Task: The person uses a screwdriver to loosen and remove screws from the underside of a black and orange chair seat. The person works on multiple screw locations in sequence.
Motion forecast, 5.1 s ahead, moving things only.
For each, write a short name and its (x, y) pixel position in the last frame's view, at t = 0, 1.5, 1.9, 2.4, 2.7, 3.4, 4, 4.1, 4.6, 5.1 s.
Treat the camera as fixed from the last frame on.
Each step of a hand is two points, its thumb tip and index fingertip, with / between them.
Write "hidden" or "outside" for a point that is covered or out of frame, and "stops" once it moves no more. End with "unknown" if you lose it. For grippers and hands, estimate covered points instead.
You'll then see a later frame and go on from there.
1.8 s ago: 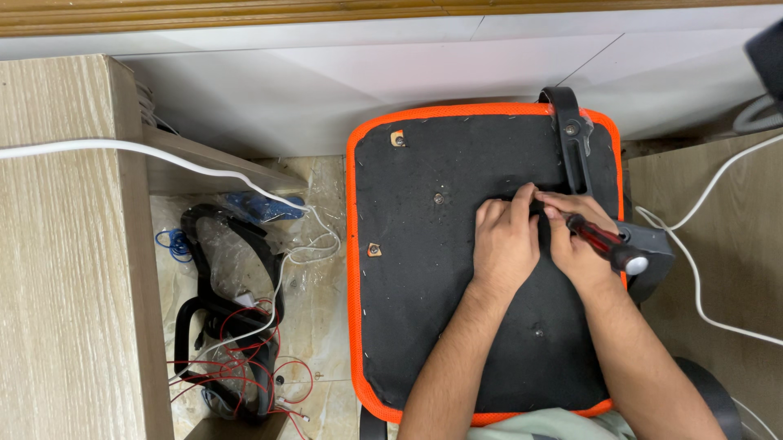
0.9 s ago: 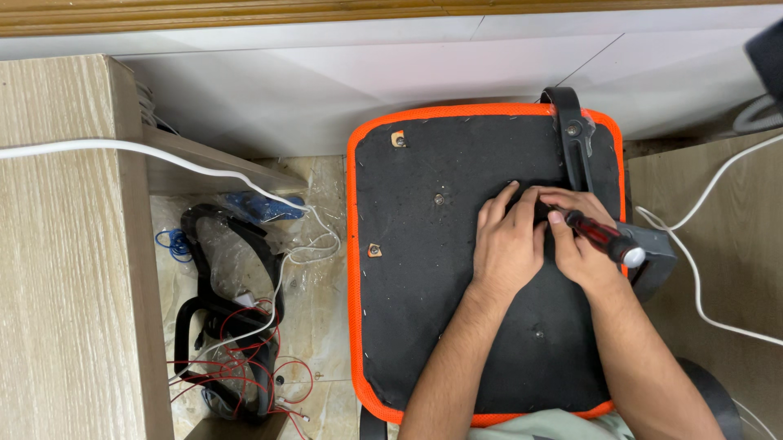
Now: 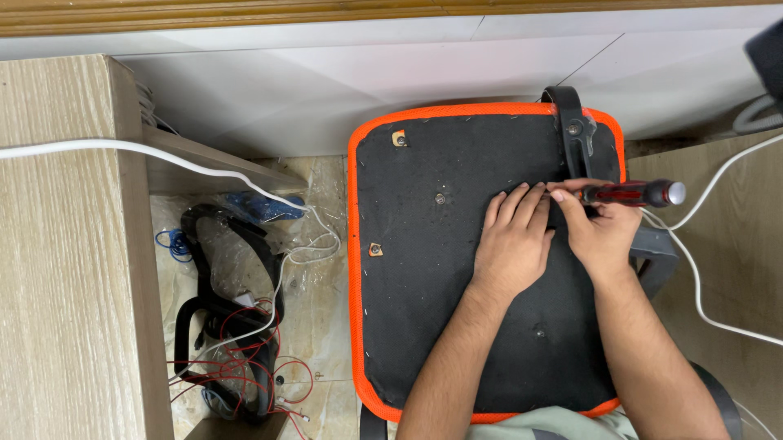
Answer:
red and black screwdriver: (613, 194) (589, 179) (588, 187) (596, 184) (599, 191) (588, 176) (594, 166) (602, 168) (599, 173) (595, 167)
left hand: (550, 231)/(544, 199) (553, 235)/(542, 197) (560, 241)/(542, 199) (561, 241)/(543, 198) (561, 241)/(543, 197) (550, 229)/(540, 192) (544, 194)/(535, 184) (547, 191)/(538, 173) (546, 188)/(541, 164) (546, 189)/(542, 162)
right hand: (559, 194)/(561, 181) (550, 184)/(551, 178) (545, 188)/(551, 181) (547, 186)/(552, 180) (549, 189)/(559, 182) (542, 184)/(551, 179) (547, 183)/(552, 176) stops

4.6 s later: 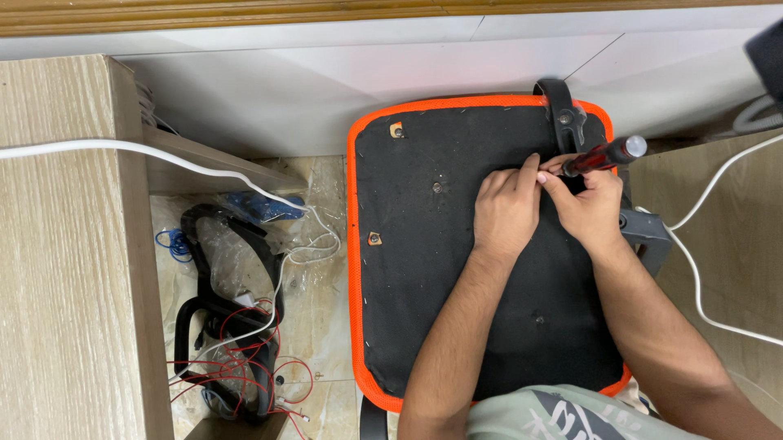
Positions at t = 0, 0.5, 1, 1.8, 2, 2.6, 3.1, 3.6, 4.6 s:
left hand: (538, 178)/(534, 154) (539, 179)/(535, 153) (538, 179)/(538, 154) (540, 180)/(535, 158) (534, 181)/(535, 156) (532, 181)/(537, 156) (540, 182)/(533, 161) (542, 181)/(536, 163) (534, 184)/(541, 171)

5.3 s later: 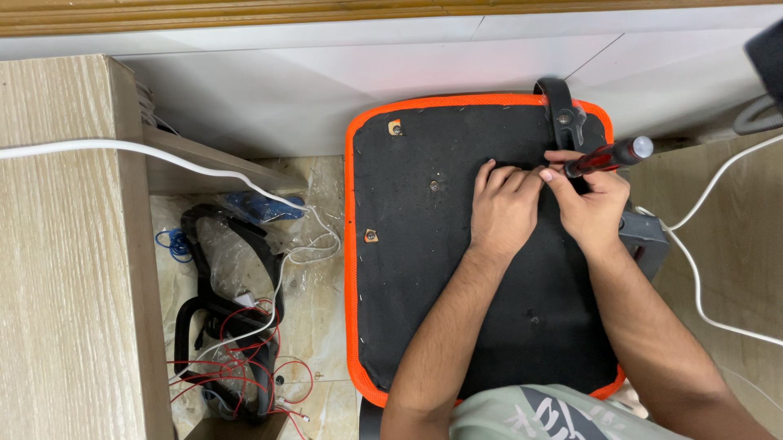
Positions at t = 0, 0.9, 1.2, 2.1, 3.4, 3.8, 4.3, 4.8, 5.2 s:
red and black screwdriver: (593, 161) (596, 160) (593, 160) (597, 170) (581, 151) (589, 159) (587, 160) (591, 147) (592, 153)
left hand: (536, 182)/(539, 171) (536, 183)/(536, 174) (535, 202)/(533, 173) (533, 215)/(526, 178) (540, 221)/(532, 184) stops
right hand: (547, 170)/(552, 165) (544, 169)/(544, 166) (544, 166)/(542, 162) (541, 175)/(537, 174) (540, 172)/(536, 166) (538, 174)/(542, 169) (538, 172)/(537, 165) (545, 170)/(539, 163) (548, 169)/(544, 163)

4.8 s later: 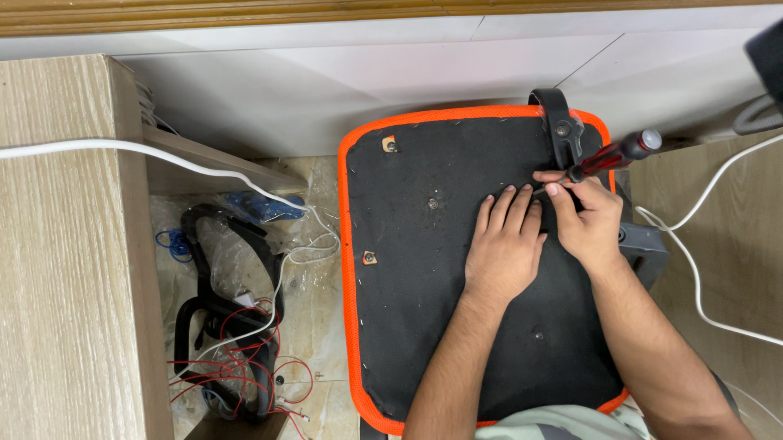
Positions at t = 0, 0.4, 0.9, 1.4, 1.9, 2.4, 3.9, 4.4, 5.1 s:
red and black screwdriver: (598, 163) (599, 168) (603, 184) (583, 194) (590, 190) (612, 180) (582, 189) (596, 186) (604, 189)
left hand: (545, 236)/(534, 204) (547, 236)/(537, 204) (548, 239)/(536, 201) (553, 245)/(540, 200) (552, 245)/(540, 199) (553, 246)/(539, 203) (552, 244)/(537, 201) (541, 259)/(527, 222) (540, 261)/(524, 226)

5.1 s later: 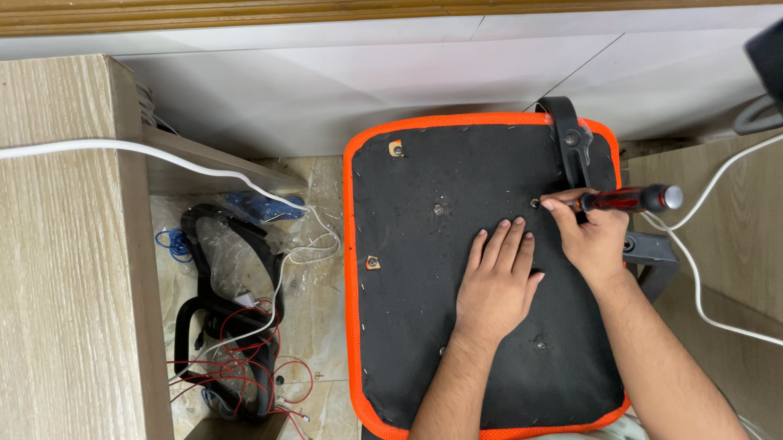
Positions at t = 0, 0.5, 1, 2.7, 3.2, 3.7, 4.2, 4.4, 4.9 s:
red and black screwdriver: (609, 200) (600, 192) (607, 206) (608, 187) (604, 189) (608, 195) (593, 193) (585, 199) (606, 193)
left hand: (543, 272)/(528, 237) (543, 271)/(527, 234) (531, 262)/(526, 237) stops

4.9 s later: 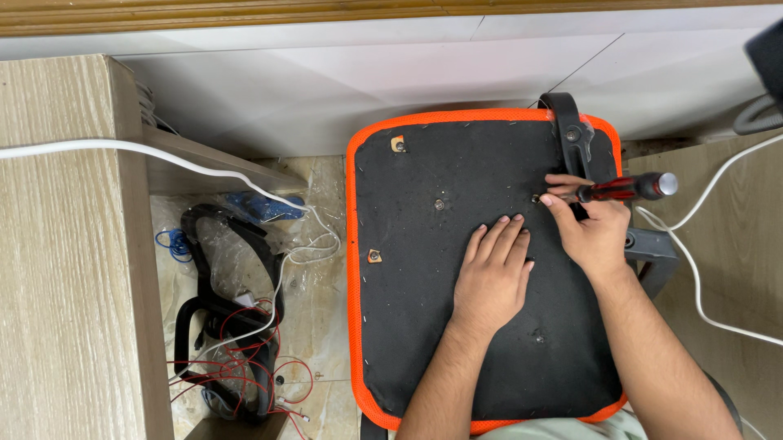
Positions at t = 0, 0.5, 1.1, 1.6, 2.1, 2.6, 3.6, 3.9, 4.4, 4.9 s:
red and black screwdriver: (606, 191) (613, 196) (613, 197) (610, 195) (611, 194) (609, 188) (603, 180) (604, 186) (603, 190) (599, 174)

